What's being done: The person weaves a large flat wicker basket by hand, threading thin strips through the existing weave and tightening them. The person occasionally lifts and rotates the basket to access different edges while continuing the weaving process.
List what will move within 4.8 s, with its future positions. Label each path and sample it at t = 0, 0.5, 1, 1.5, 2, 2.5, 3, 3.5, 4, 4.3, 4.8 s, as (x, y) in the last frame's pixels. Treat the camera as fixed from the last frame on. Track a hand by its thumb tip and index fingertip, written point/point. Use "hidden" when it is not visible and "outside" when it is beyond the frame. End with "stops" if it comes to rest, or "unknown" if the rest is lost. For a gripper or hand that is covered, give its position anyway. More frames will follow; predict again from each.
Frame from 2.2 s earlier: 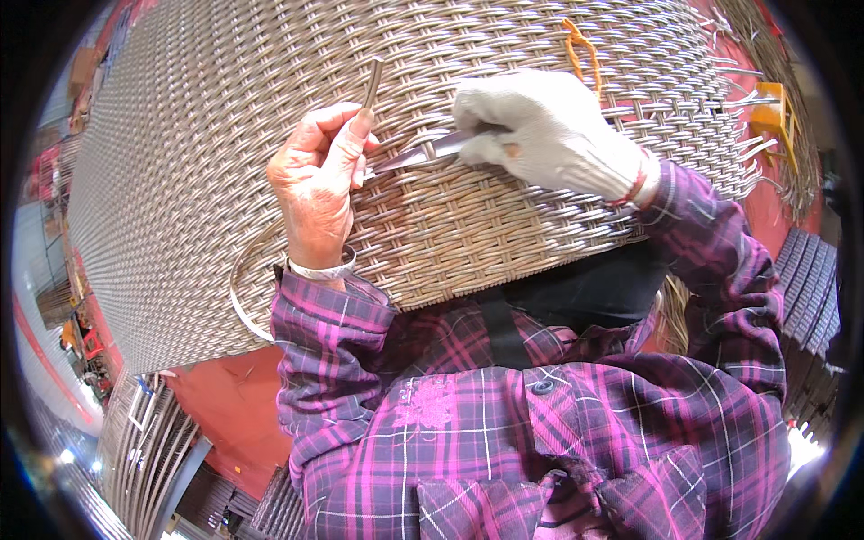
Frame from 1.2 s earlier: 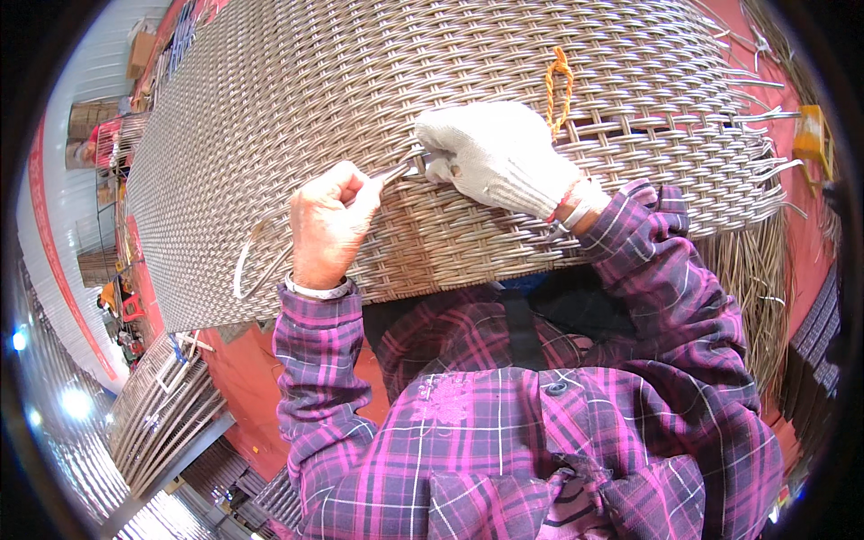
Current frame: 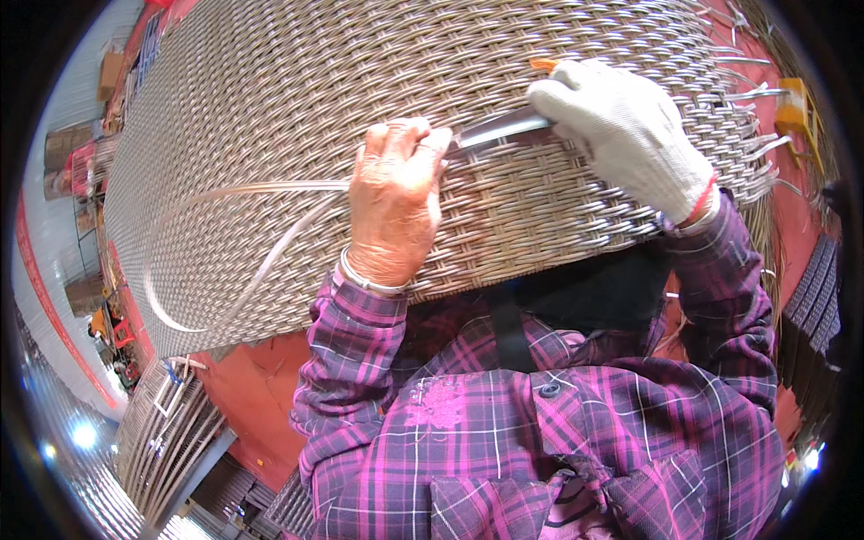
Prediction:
pointed metal weaving tool: (506, 127) (546, 122) (542, 98) (539, 83) (533, 135) (482, 141) (475, 140) (479, 142) (513, 139) (514, 141) (588, 126)
thin wicker strip: (150, 256) (161, 232) (172, 212) (179, 191) (185, 195) (177, 217) (164, 240) (154, 200) (143, 195) (164, 220) (173, 202)
left hand: (435, 164)/(447, 137) (468, 133)/(468, 118) (429, 148)/(425, 139) (443, 158)/(435, 150) (448, 161)/(437, 156) (413, 139)/(409, 136) (401, 181)/(375, 202) (412, 175)/(376, 189) (448, 156)/(426, 162) (478, 158)/(487, 127) (524, 121)/(529, 116)
right hand: (570, 123)/(548, 101) (596, 131)/(577, 94) (601, 51)/(607, 56) (583, 33)/(578, 29) (595, 122)/(578, 105) (517, 144)/(517, 117) (505, 143)/(509, 117) (508, 156)/(517, 121) (550, 146)/(538, 122) (549, 142)/(546, 130) (633, 141)/(607, 97)

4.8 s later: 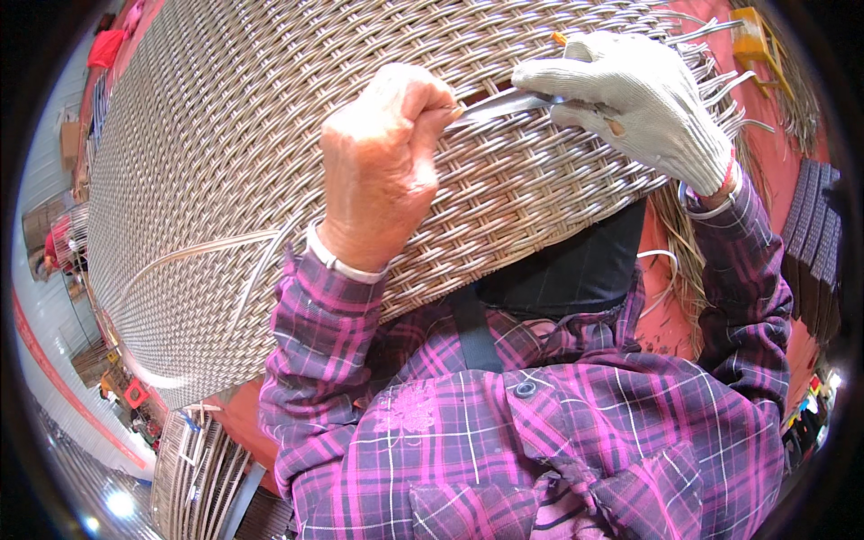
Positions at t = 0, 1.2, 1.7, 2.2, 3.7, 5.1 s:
pointed metal weaving tool: (510, 104) (496, 100) (456, 128) (433, 130) (459, 120) (472, 131)
thin wicker strip: (124, 290) (127, 278) (114, 275) (142, 252) (150, 263) (158, 266)
left hand: (433, 118)/(434, 113) (423, 157)/(409, 147) (375, 133)/(372, 132) (399, 82)/(389, 91) (385, 161)/(359, 191) (390, 160)/(378, 197)
right hand: (566, 108)/(524, 67) (547, 53)/(523, 42) (507, 121)/(491, 91) (469, 128)/(464, 99) (473, 99)/(475, 73) (510, 114)/(519, 93)

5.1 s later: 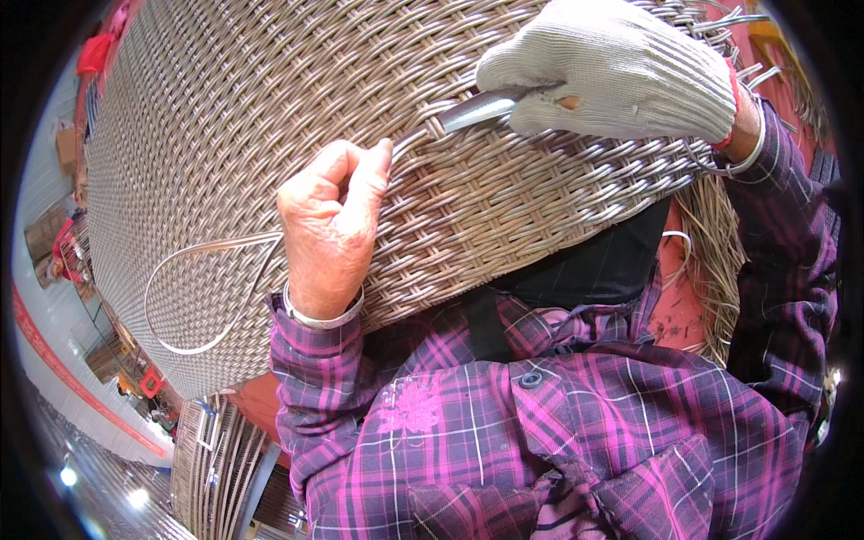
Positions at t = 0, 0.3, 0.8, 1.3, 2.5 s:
pointed metal weaving tool: (475, 111) (476, 111) (502, 98) (567, 66) (591, 45)
left hand: (385, 145)/(375, 186) (410, 146)/(390, 181) (435, 124)/(413, 139) (416, 125)/(409, 116) (500, 63)/(491, 48)
right hand: (519, 91)/(529, 67) (513, 92)/(515, 77) (558, 65)/(540, 54) (620, 78)/(594, 35) outside/(663, 5)

